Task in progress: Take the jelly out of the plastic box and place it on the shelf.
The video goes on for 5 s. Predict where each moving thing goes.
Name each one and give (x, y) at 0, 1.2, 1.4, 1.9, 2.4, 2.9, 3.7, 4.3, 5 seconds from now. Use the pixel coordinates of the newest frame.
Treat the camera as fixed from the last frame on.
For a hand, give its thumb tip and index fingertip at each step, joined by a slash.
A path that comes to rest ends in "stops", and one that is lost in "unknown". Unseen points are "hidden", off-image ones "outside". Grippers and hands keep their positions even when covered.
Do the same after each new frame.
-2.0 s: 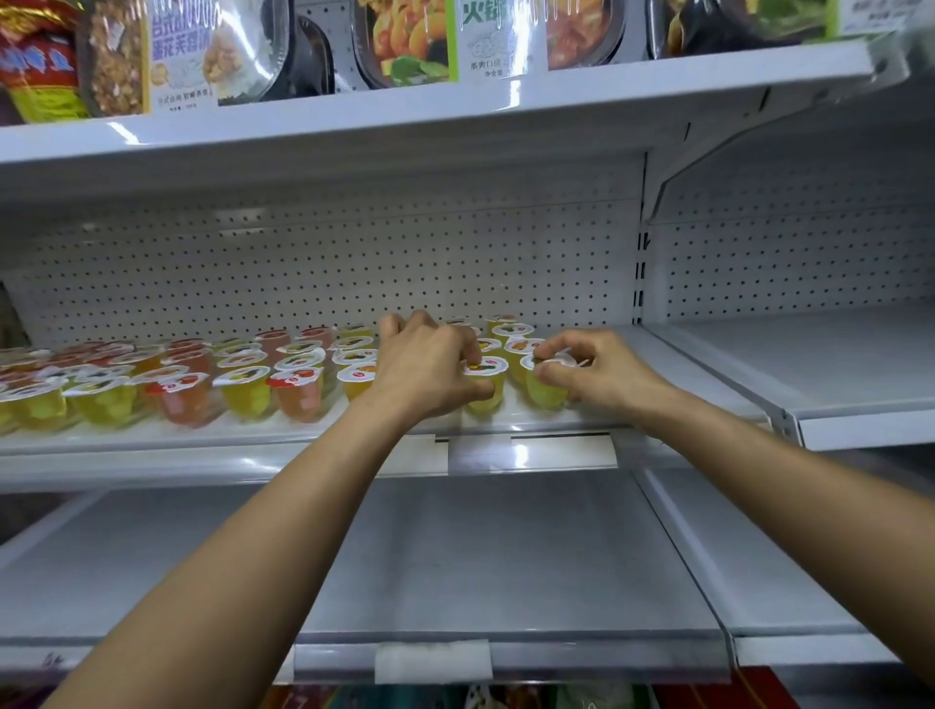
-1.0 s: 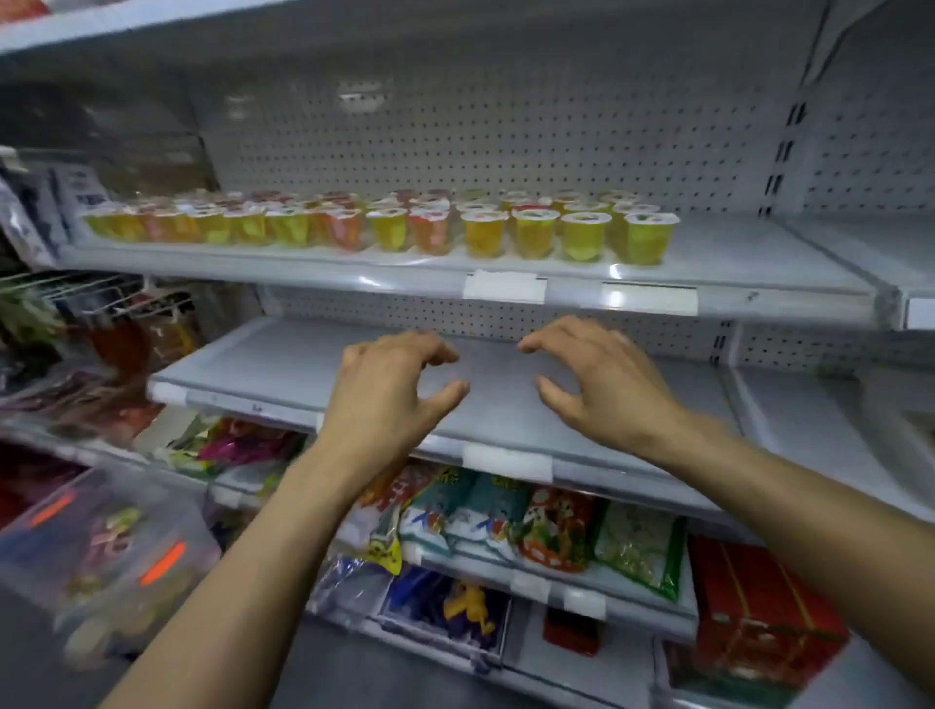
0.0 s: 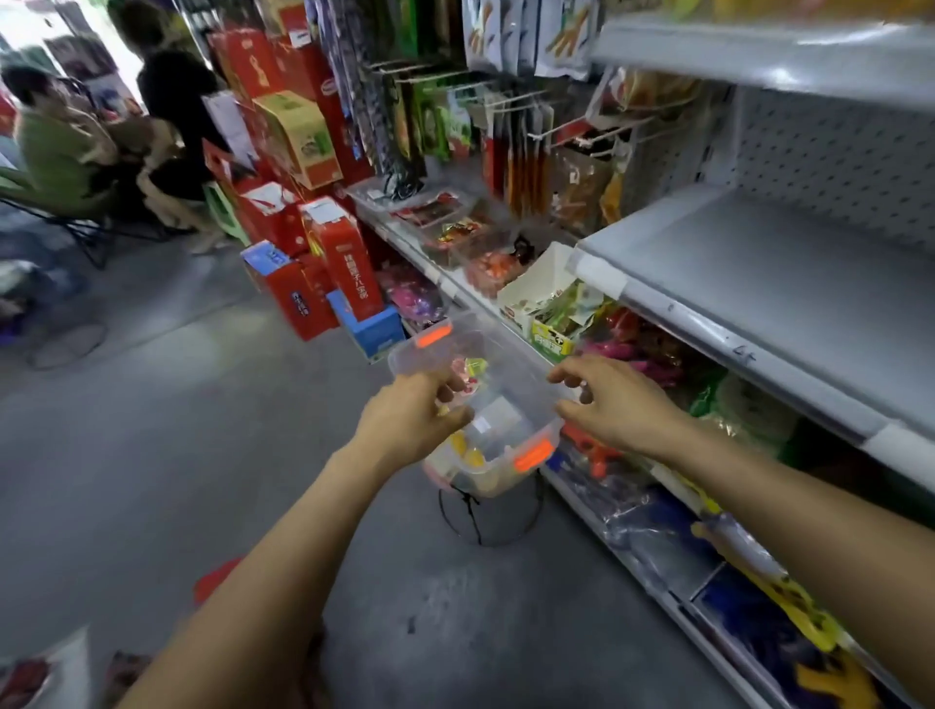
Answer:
pink jelly cup: hidden (458, 374) (458, 376) (468, 384) (478, 401) (665, 400) hidden hidden hidden
yellow-green jelly cup: hidden (479, 373) (478, 371) (485, 373) (525, 392) (794, 435) hidden hidden hidden
left hand: (474, 408)/(463, 389) (463, 372)/(455, 365) (466, 369)/(456, 363) (464, 367)/(464, 375) (499, 400)/(470, 391) (715, 431)/(692, 396) unknown
right hand: (554, 402)/(546, 374) (469, 363)/(469, 383) (468, 363)/(469, 373) (477, 367)/(478, 377) (512, 393)/(538, 397) (761, 432)/(762, 395) unknown

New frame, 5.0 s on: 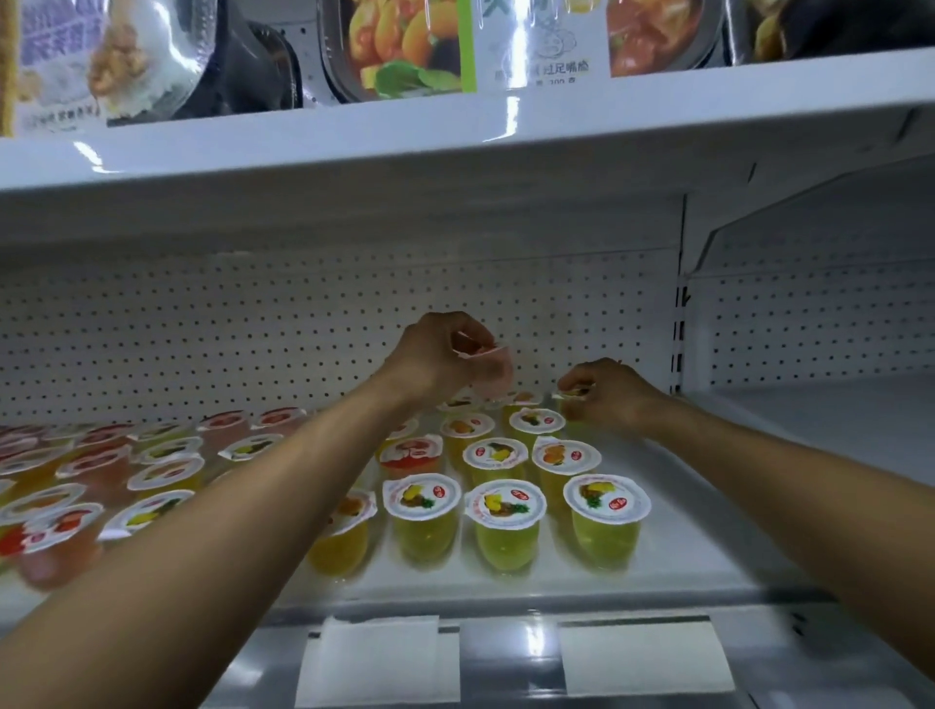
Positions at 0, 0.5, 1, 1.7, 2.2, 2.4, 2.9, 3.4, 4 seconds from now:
pink jelly cup: (488, 370) (577, 348) (605, 431) (610, 437) stops
left hand: (507, 361)/(494, 347) (588, 337)/(561, 336) (564, 412)/(538, 408) (581, 415)/(564, 374) outside outside outside unknown
right hand: (559, 408)/(557, 386) (563, 368)/(564, 328) (586, 449)/(592, 408) (658, 425)/(643, 373) outside outside outside outside outside

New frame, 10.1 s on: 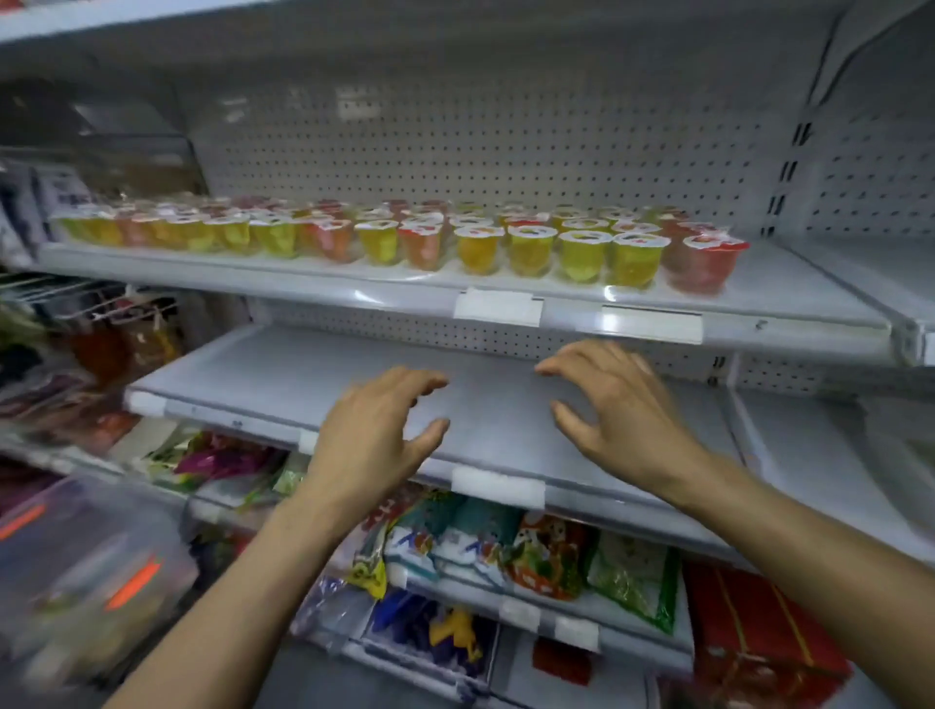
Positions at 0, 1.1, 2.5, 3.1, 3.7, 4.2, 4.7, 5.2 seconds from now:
orange jelly cup: hidden hidden (131, 601) (56, 526) (85, 453) (261, 410) (593, 396) (808, 224)
orange jelly cup: hidden hidden (91, 622) (18, 540) (45, 467) (213, 419) (496, 377) (640, 209)
left hand: (446, 421)/(442, 382) outside (77, 611)/(77, 614) (17, 548)/(20, 526) (52, 471)/(49, 462) (230, 435)/(221, 401) (516, 399)/(508, 353) (659, 238)/(647, 192)
right hand: (556, 407)/(540, 374) (65, 531)/(66, 523) (135, 571)/(130, 569) (51, 509)/(53, 507) (63, 456)/(79, 439) (257, 421)/(260, 395) (580, 411)/(583, 371) (786, 232)/(801, 193)

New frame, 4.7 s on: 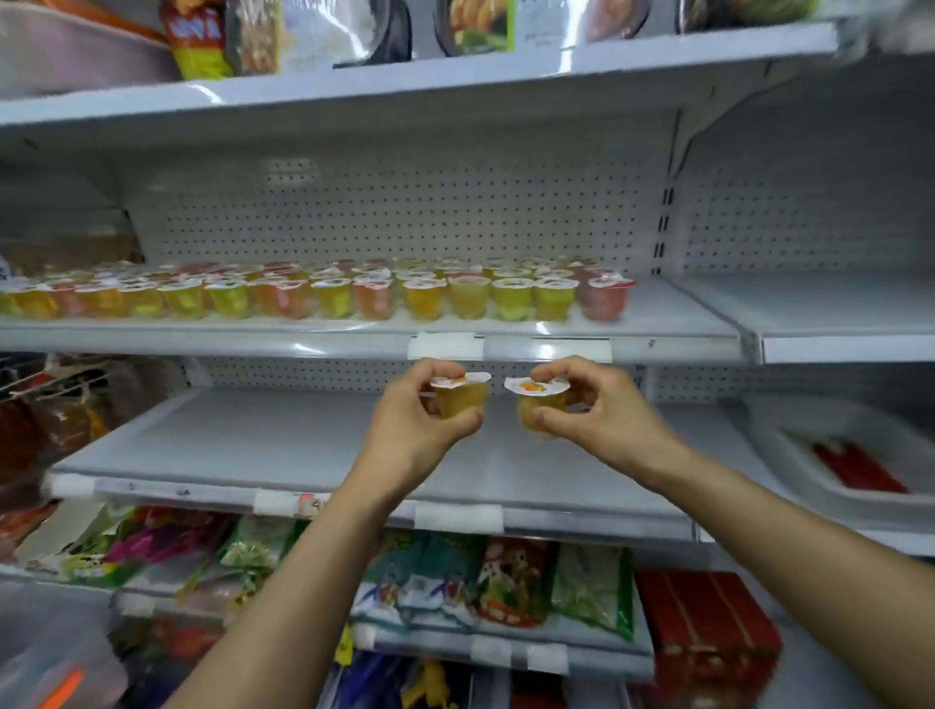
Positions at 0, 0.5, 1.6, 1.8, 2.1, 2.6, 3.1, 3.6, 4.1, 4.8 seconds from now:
orange jelly cup: (539, 402) (673, 263) (619, 252) (618, 240) (618, 240) (618, 240) (618, 240) hidden hidden hidden
orange jelly cup: (460, 396) (558, 258) (577, 213) (597, 206) (631, 233) (627, 265) stops
left hand: (478, 413)/(468, 376) (575, 278)/(562, 244) (587, 226)/(580, 202) (617, 217)/(596, 183) (615, 239)/(617, 218) (601, 258)/(606, 253) (594, 240)/(594, 225) (534, 336)/(527, 303) (248, 488)/(242, 461) outside
right hand: (530, 417)/(529, 384) (663, 270)/(668, 242) (613, 243)/(622, 234) (608, 197)/(607, 192) (626, 229)/(630, 219) (619, 270)/(625, 257) (643, 257)/(645, 231) (621, 326)/(608, 297) (332, 465)/(320, 438) (0, 607)/outside

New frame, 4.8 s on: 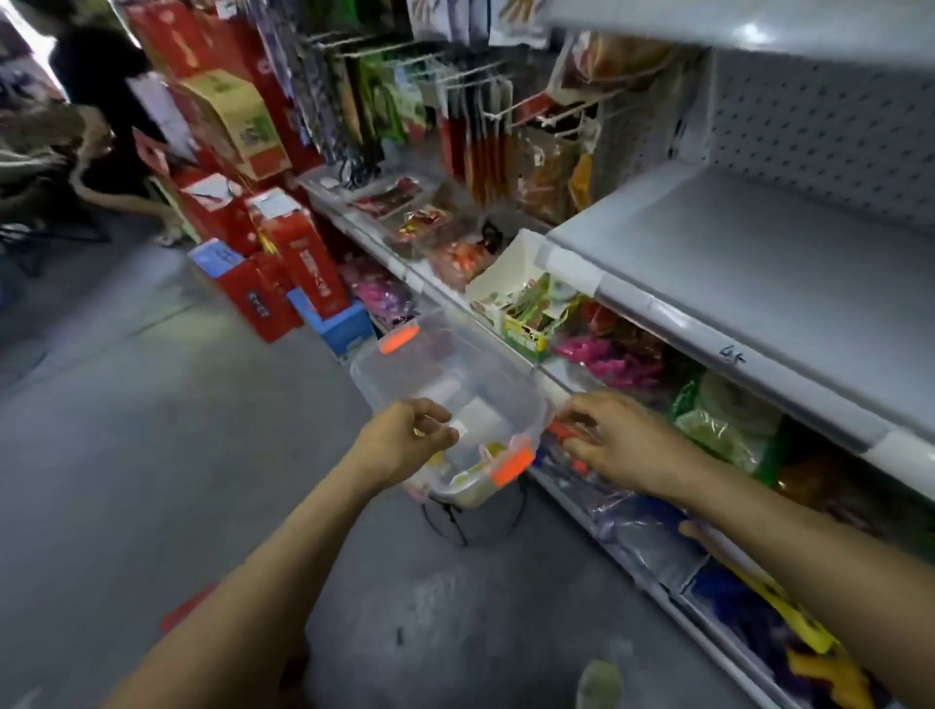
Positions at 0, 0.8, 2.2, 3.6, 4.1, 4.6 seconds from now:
orange jelly cup: hidden (487, 459) (571, 411) hidden hidden hidden
yellow-green jelly cup: hidden (477, 467) (510, 407) hidden hidden hidden
left hand: (457, 433)/(451, 424) (486, 466)/(468, 465) (532, 419)/(538, 402) unknown
right hand: (567, 444)/(555, 427) (494, 447)/(474, 436) (552, 418)/(558, 401) unknown

